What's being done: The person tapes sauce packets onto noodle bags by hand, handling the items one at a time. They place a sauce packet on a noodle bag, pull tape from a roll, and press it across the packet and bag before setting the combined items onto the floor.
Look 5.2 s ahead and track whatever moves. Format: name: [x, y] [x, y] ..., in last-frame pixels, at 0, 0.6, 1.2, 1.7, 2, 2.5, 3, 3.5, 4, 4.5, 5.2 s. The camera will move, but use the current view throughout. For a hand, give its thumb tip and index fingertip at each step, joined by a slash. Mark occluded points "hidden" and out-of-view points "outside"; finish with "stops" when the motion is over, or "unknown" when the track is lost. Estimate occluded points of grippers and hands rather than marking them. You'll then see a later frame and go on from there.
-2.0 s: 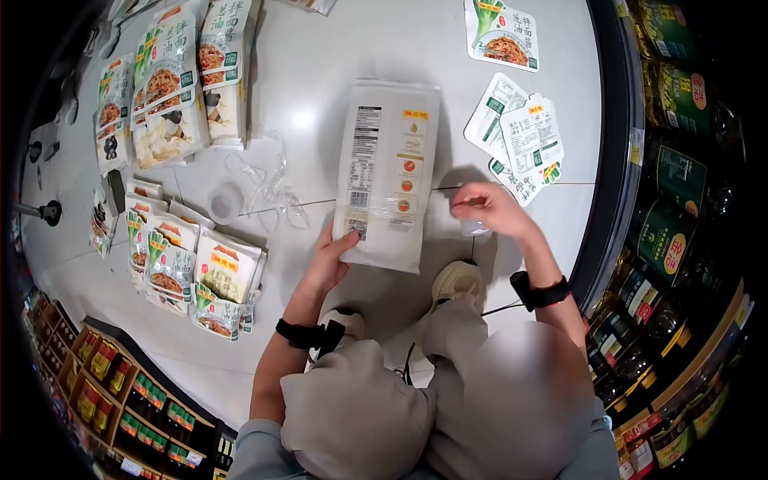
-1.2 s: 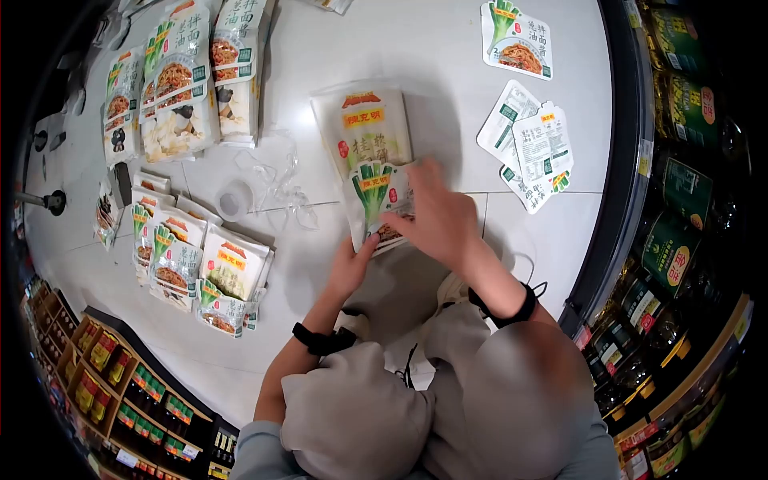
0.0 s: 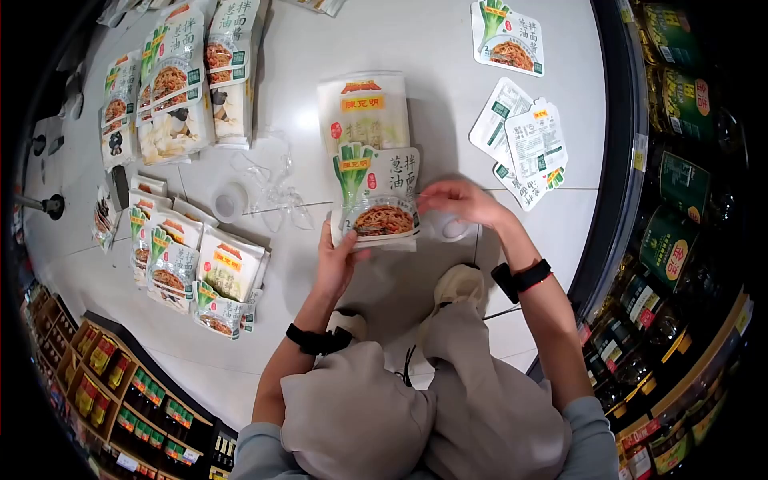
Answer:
white noodle bag with sauce packet taped on: [368, 161] [372, 163] [368, 161] [372, 160] [368, 161] [367, 160] [373, 161] [373, 162] [378, 162] [388, 178] [376, 185]
roll of clear tape: [451, 226] [451, 226] [451, 226] [451, 226] [451, 226] [451, 226] [451, 226] [451, 226] [451, 226] [452, 239] [453, 255]
left hand: [352, 227]/[350, 208] [327, 215]/[338, 223] [385, 233]/[386, 239] [382, 233]/[384, 234] [394, 228]/[396, 235] [387, 236]/[387, 242] [379, 235]/[381, 229] [380, 244]/[383, 246] [367, 220]/[355, 199] [356, 219]/[374, 212] [355, 241]/[361, 240]
right hand: [433, 201]/[423, 196] [414, 198]/[411, 208] [405, 203]/[404, 207] [419, 216]/[421, 218] [412, 210]/[411, 204] [409, 208]/[409, 206] [417, 209]/[415, 206] [413, 209]/[413, 207] [411, 203]/[409, 199] [412, 208]/[403, 165] [414, 237]/[432, 224]

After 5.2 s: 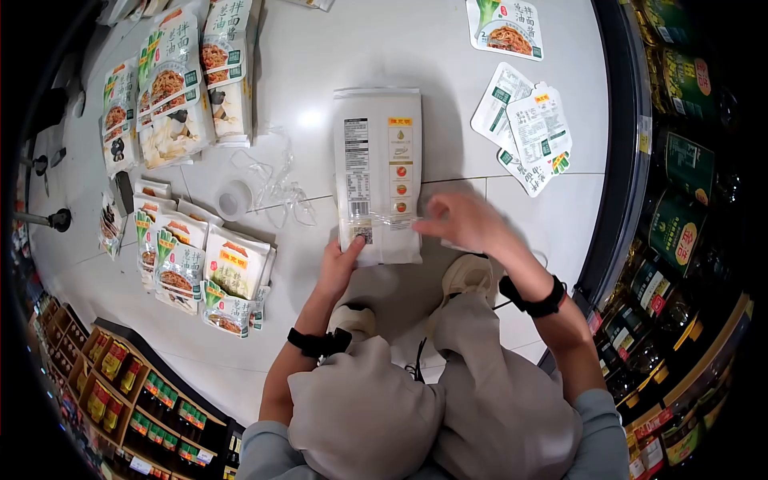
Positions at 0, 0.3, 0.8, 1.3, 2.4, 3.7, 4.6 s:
white noodle bag with sauce packet taped on: [379, 176] [390, 179] [381, 164] [356, 160] [353, 159] [380, 170] [398, 149]
roll of clear tape: [457, 241] [448, 237] [432, 231] [418, 225] [459, 209] [433, 202] [441, 204]
left hand: [360, 234]/[366, 232] [365, 233]/[372, 224] [341, 218]/[361, 213] [353, 221]/[344, 208] [346, 221]/[338, 205] [340, 233]/[366, 217] [360, 198]/[338, 180]
right hand: [419, 226]/[437, 212] [439, 209]/[461, 211] [374, 207]/[402, 155] [422, 211]/[410, 185] [462, 190]/[457, 190] [424, 198]/[419, 194] [421, 201]/[436, 199]

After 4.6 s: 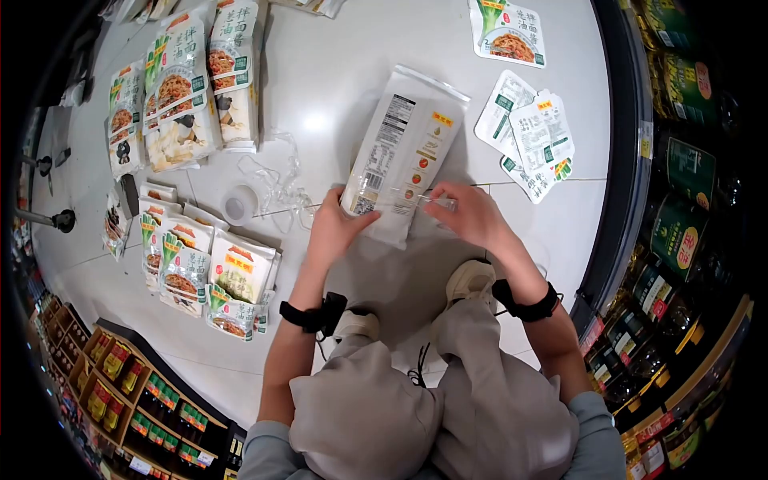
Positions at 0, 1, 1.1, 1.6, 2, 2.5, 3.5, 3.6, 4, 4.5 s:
white noodle bag with sauce packet taped on: [403, 156] [422, 158] [421, 157] [360, 125] [354, 168] [464, 174] [382, 127] [358, 127] [447, 128] [481, 133]
roll of clear tape: [445, 211] hidden hidden [424, 190] [471, 202] hidden hidden hidden hidden [408, 169]
left hand: [366, 205]/[344, 187] [382, 226]/[365, 203] [409, 240]/[387, 200] [346, 187]/[332, 169] [327, 215]/[335, 200] [401, 275]/[414, 215] [379, 204]/[380, 167] [383, 201]/[367, 169] [450, 218]/[426, 168] [449, 186]/[456, 165]
right hand: [426, 208]/[440, 206] [426, 197]/[428, 184] [420, 199]/[425, 186] [411, 183]/[410, 175] [461, 193]/[460, 194] [405, 236]/[393, 220] [433, 188]/[428, 171] [473, 174]/[476, 141] [437, 193]/[453, 151] [493, 187]/[517, 159]

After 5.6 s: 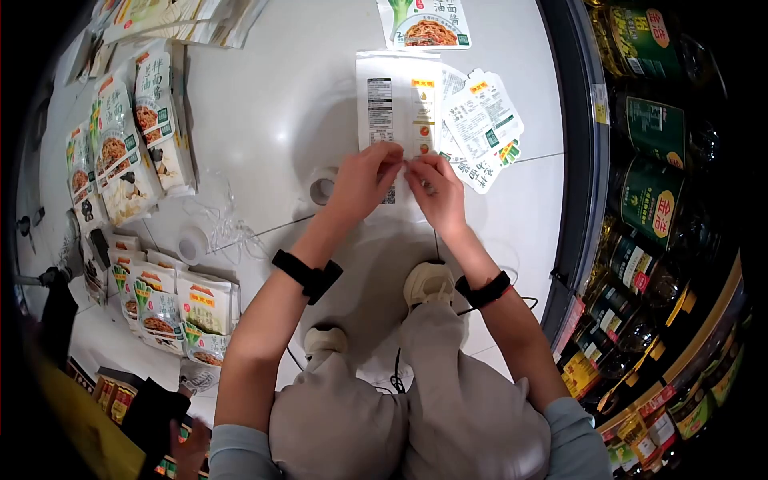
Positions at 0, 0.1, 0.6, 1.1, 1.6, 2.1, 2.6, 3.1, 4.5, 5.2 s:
white noodle bag with sauce packet taped on: [400, 124] [399, 125] [398, 127] [398, 125] [399, 129] [382, 135] [340, 154] [320, 167] [325, 168] [323, 186]
left hand: [398, 162]/[397, 152] [393, 163]/[393, 149] [388, 173]/[389, 169] [394, 163]/[393, 161] [386, 169]/[390, 159] [385, 216]/[362, 166] [316, 202]/[316, 185] [304, 252]/[312, 259] [270, 231]/[277, 247] [318, 230]/[309, 203]
right hand: [410, 172]/[412, 158] [409, 170]/[409, 158] [408, 163]/[407, 157] [411, 162]/[410, 155] [407, 168]/[420, 148] [383, 244]/[391, 209] [367, 213]/[366, 179] [325, 234]/[335, 204] [318, 231]/[332, 189] [351, 278]/[357, 209]

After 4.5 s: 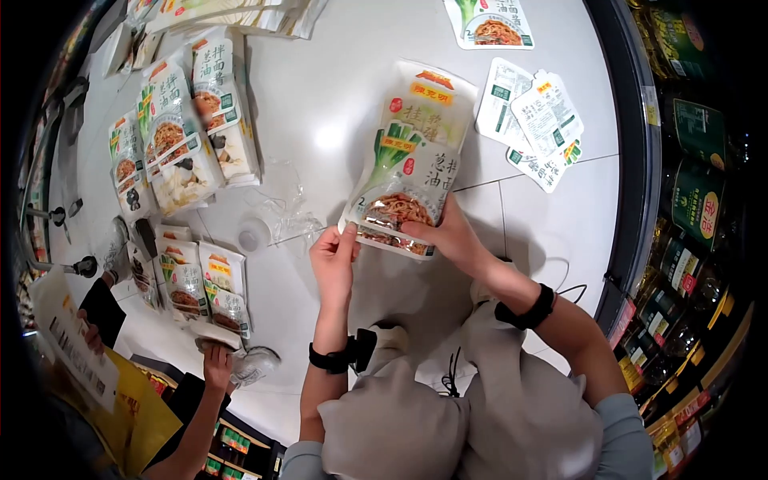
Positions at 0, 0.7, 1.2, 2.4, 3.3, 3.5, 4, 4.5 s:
white noodle bag with sauce packet taped on: [410, 160] [413, 176] [381, 201] [277, 329] [273, 322] [270, 321] [268, 329] [268, 329]
noodle bag with panda picture: hidden hidden hidden hidden outside outside [189, 18] [291, 149]
left hand: [348, 222]/[355, 239] [408, 220]/[395, 193] [380, 266]/[356, 227] [257, 369]/[259, 360] [274, 333]/[251, 320] [276, 341]/[253, 322] [273, 296]/[255, 266] [268, 160]/[255, 150]
right hand: [405, 222]/[416, 182] [437, 270]/[443, 202] [433, 246]/[413, 186] [498, 245]/[491, 220] [565, 220]/[563, 207] [373, 27]/[379, 26] [218, 44]/[218, 23] [403, 221]/[403, 200]

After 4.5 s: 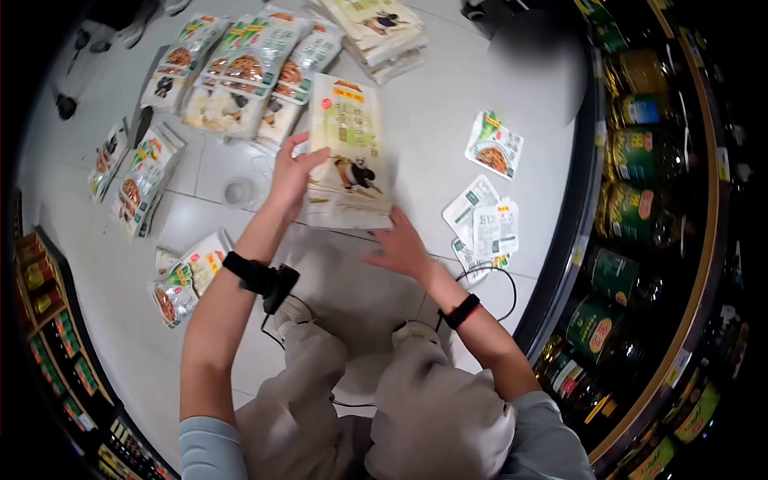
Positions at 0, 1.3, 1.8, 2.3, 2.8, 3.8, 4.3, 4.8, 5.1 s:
noodle bag with panda picture: [347, 151] [393, 170] stops
white and green sauce packet: [467, 208] [483, 191] [408, 202] [381, 278] [376, 220] [382, 212] [377, 217] stops
white and green sauce packet: [496, 228] [496, 228] [496, 228] [496, 228] [496, 228] [509, 188] [386, 232] [385, 206] [383, 206]
left hand: [327, 147]/[312, 134] [359, 197]/[362, 179] [399, 215]/[404, 210] [385, 273]/[391, 253] [341, 180]/[349, 154] [380, 241]/[388, 214] [369, 229]/[371, 216] [368, 236]/[385, 203] [365, 238]/[382, 202]
right hand: [368, 245]/[375, 231] [471, 203]/[481, 186] [473, 243]/[434, 214] [394, 281]/[394, 269] [383, 228]/[382, 222] [512, 206]/[514, 194] [399, 236]/[393, 229] [396, 210]/[401, 226] [394, 209]/[406, 223]

